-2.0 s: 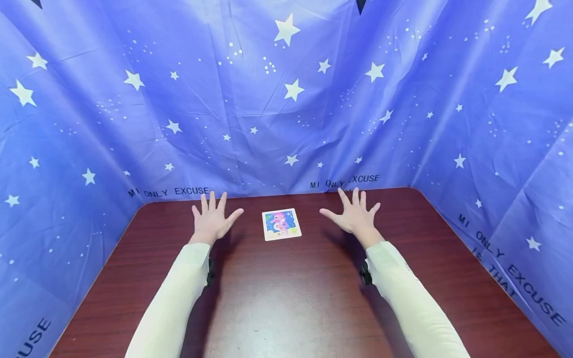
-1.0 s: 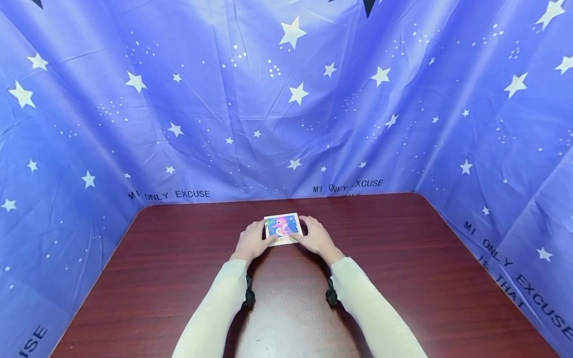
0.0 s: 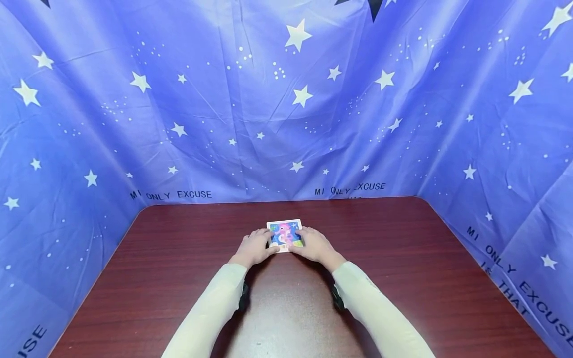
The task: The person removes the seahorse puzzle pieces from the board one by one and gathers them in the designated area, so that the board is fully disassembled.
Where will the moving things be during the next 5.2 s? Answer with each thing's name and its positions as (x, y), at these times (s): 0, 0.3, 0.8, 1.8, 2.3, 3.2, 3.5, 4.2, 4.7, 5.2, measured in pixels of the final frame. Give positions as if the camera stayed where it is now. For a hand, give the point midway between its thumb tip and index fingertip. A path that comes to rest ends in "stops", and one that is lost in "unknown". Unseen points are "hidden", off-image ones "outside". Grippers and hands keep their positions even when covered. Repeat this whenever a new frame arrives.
seahorse puzzle board: (286, 236) (287, 241) (288, 244) (291, 250) (294, 257) stops
right hand: (297, 241) (300, 246) (302, 250) (304, 256) unknown

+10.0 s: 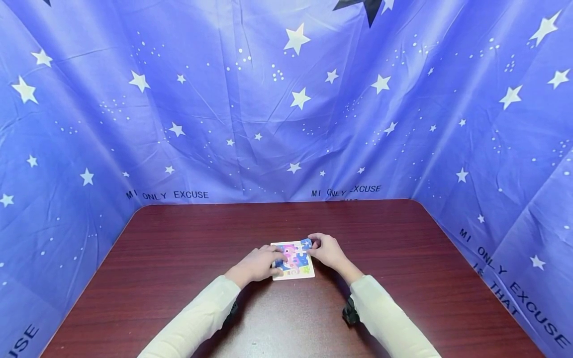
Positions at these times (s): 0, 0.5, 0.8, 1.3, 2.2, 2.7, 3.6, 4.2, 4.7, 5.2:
blue puzzle piece: (306, 244) (309, 242) (311, 241) (316, 240) (328, 238) (335, 237) (350, 236) (359, 236) (364, 237) (366, 239)
right hand: (312, 246) (315, 245) (318, 244) (323, 242) (335, 239) (342, 239) (358, 238) (367, 237) (371, 239) (374, 241)

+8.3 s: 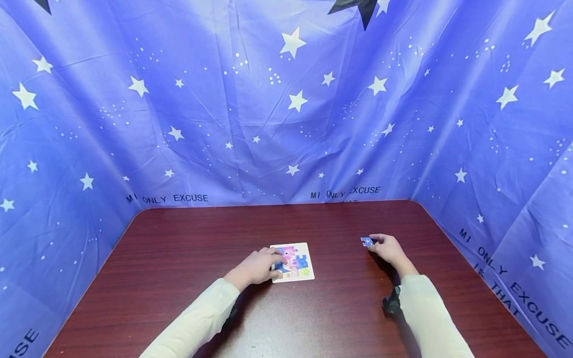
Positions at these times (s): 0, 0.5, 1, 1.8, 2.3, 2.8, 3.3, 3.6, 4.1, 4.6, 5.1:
right hand: (375, 244) (376, 243) (375, 243) (369, 240) (359, 242) (351, 242) (343, 244) (336, 243) (328, 245) (320, 249) (312, 251)

